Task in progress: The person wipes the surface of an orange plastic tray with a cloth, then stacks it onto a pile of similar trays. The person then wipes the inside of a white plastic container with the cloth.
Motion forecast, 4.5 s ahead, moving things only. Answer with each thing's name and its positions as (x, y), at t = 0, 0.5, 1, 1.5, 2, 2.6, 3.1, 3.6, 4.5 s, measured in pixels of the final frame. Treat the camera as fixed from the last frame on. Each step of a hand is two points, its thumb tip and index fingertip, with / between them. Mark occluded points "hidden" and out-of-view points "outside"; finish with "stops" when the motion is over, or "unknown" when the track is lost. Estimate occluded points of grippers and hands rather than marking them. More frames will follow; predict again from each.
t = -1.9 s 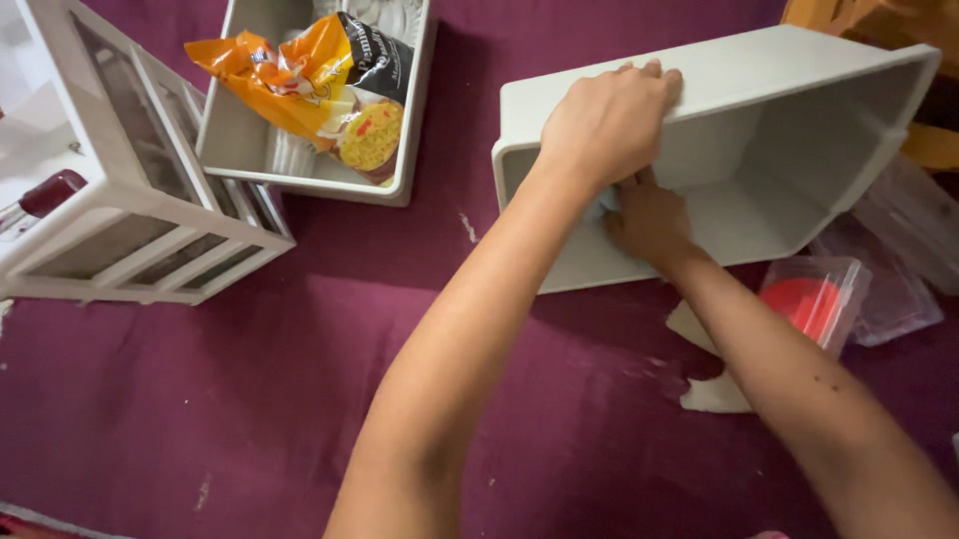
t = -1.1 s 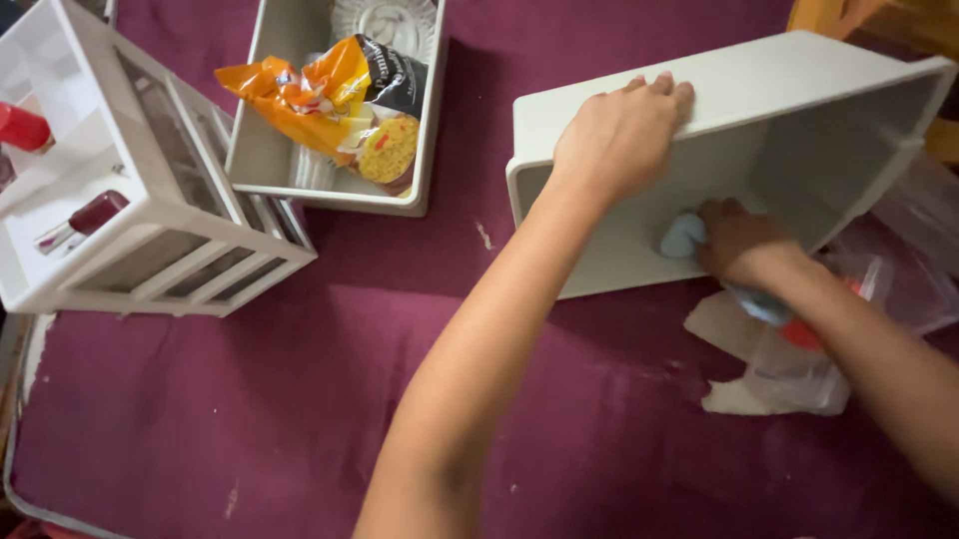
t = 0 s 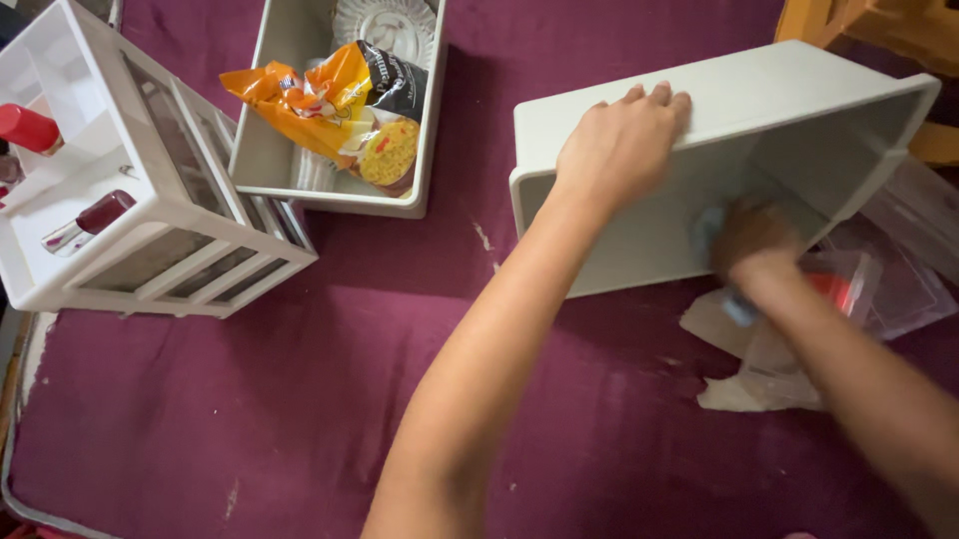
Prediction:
large empty off-white plastic bin: (725, 168) (725, 173) (719, 175) (721, 172) (714, 175) (717, 174) (723, 172) (726, 171) (696, 169)
light blue cloth: (713, 228) (667, 200) (684, 193) (702, 186) (702, 185) (701, 184) (700, 184) (698, 185) (563, 312)
left hand: (651, 136)/(668, 108) (645, 142)/(674, 100) (650, 135)/(671, 101) (647, 141)/(675, 99) (648, 138)/(673, 101) (647, 147)/(675, 104) (654, 141)/(678, 105) (658, 154)/(682, 108) (612, 143)/(650, 96)
right hand: (715, 229)/(734, 210) (672, 212)/(679, 186) (556, 257)/(552, 227) (695, 208)/(716, 177) (554, 260)/(551, 221) (690, 202)/(722, 176) (536, 277)/(535, 255) (697, 200)/(723, 178) (571, 323)/(553, 289)

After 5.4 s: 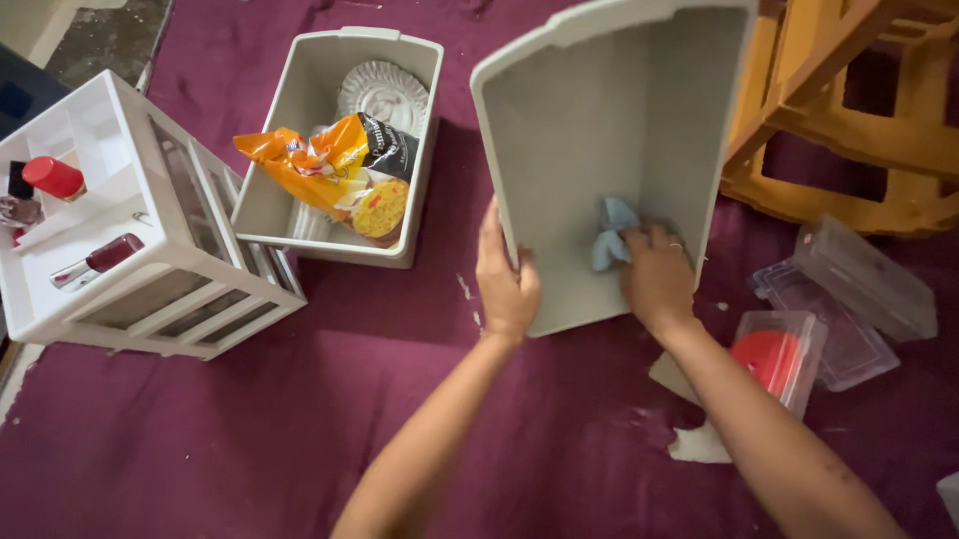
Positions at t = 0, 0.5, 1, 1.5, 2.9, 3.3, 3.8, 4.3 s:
large empty off-white plastic bin: (611, 168) (641, 177) (659, 188) (654, 194) (662, 191) (666, 191) (666, 194) (657, 198)
light blue cloth: (614, 235) (588, 261) (540, 255) (538, 272) (613, 244) (557, 309) (581, 261) (551, 282)
left hand: (520, 241)/(491, 193) (615, 83)/(605, 42) (594, 121)/(639, 68) (582, 123)/(633, 70) (595, 119)/(641, 78) (599, 124)/(640, 79) stops
right hand: (633, 266)/(623, 235) (614, 282)/(606, 256) (544, 291)/(547, 266) (538, 293)/(539, 265) (615, 260)/(626, 239) (571, 327)/(563, 302) (599, 279)/(598, 251) (561, 309)/(560, 282)

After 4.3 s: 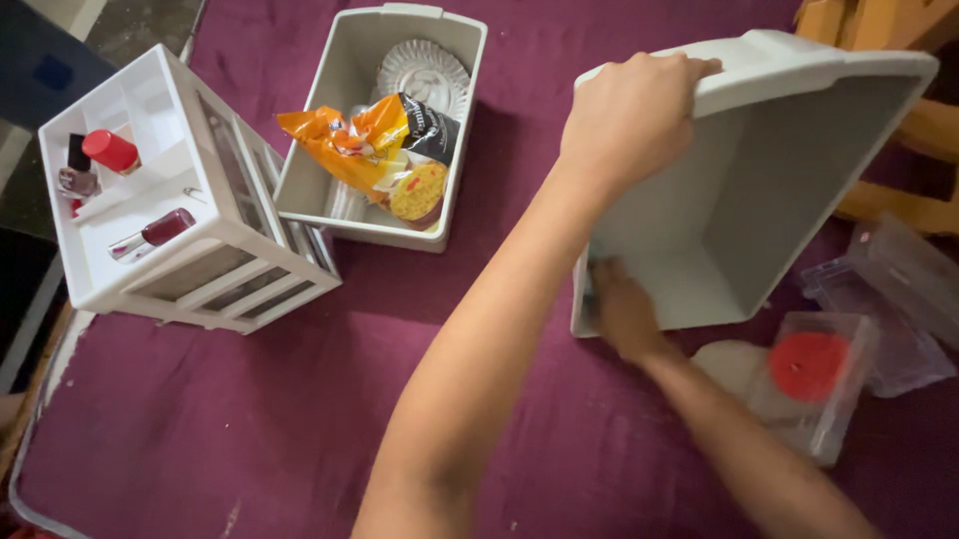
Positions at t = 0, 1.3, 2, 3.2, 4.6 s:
large empty off-white plastic bin: (728, 186) (742, 173) (745, 176) (741, 179) (736, 183)
light blue cloth: (593, 269) (665, 235) (680, 230) (598, 282) hidden
right hand: (603, 298)/(603, 270) (678, 257)/(683, 229) (670, 251)/(686, 225) (607, 293)/(601, 268) (610, 271)/(614, 250)

